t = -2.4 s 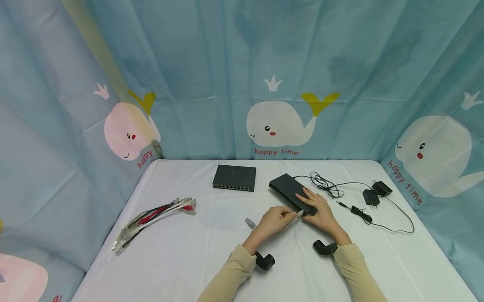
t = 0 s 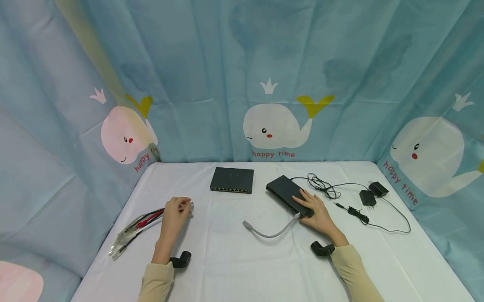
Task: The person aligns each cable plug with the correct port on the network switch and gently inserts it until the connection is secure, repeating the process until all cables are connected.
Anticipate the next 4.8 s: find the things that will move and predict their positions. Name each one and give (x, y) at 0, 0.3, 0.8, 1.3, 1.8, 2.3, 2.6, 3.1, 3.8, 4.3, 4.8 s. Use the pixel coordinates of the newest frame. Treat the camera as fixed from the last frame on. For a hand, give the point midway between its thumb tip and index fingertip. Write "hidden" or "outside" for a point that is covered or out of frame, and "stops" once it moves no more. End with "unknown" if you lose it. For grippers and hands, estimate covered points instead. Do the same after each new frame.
white ethernet cable: hidden hidden hidden (142, 234) (142, 234) (187, 200) (155, 234) (164, 239) (222, 201) (239, 204) (252, 205)
left hand: (184, 204) (179, 208) (175, 212) (174, 210) (174, 208) (179, 205) (184, 204) (195, 203) (216, 203) (233, 207) (247, 208)

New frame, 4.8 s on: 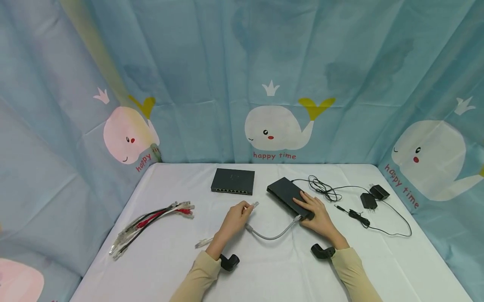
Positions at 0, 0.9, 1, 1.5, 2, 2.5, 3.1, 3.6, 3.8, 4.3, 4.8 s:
white ethernet cable: (253, 206) (227, 240) (227, 241) (284, 212) (289, 213) (289, 212) (273, 229) stops
left hand: (248, 209) (267, 213) (269, 214) (277, 217) (283, 217) (286, 215) stops

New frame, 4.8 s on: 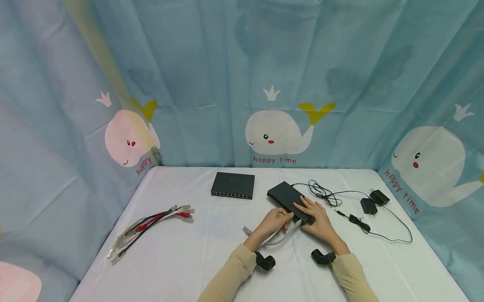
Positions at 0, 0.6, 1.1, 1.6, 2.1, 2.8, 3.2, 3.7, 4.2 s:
left hand: (288, 219) (283, 219) (272, 218) (256, 211) (235, 207) (208, 206) (193, 206) (171, 208) (166, 212)

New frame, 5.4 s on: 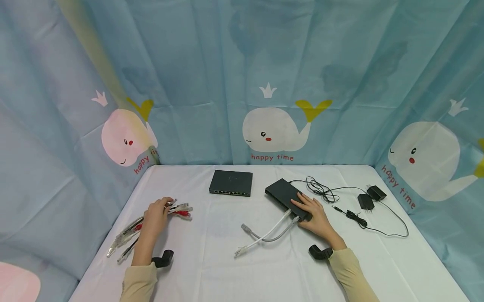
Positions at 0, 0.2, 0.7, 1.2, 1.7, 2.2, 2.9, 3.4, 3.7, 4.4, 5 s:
black ethernet cable: (135, 242) (136, 248) (147, 246) (202, 200) (214, 201) (230, 204) (229, 230) (238, 231) (244, 231) (253, 229) (258, 228)
left hand: (164, 205) (168, 204) (183, 202) (199, 200) (214, 200) (231, 203) (246, 207) (257, 210) (263, 211) (273, 210) (277, 211)

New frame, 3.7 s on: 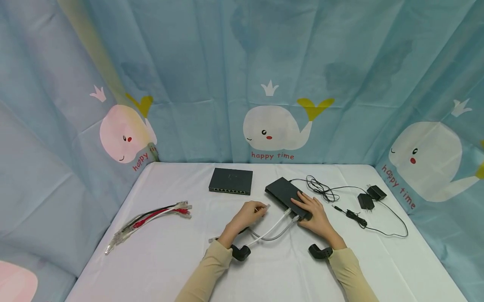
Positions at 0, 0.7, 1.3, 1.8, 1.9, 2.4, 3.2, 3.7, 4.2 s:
black ethernet cable: (244, 230) (253, 228) (258, 227) (260, 225) (260, 225) (262, 224) (264, 222) stops
left hand: (263, 210) (273, 209) (277, 210) stops

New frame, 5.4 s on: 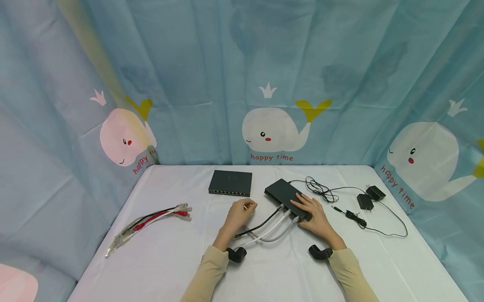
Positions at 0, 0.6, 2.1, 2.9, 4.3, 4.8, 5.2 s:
white ethernet cable: hidden hidden hidden (175, 210) (161, 243) (219, 207) (231, 205)
left hand: (252, 207) (232, 205) (175, 204) (173, 208) (198, 206) (216, 207) (229, 206)

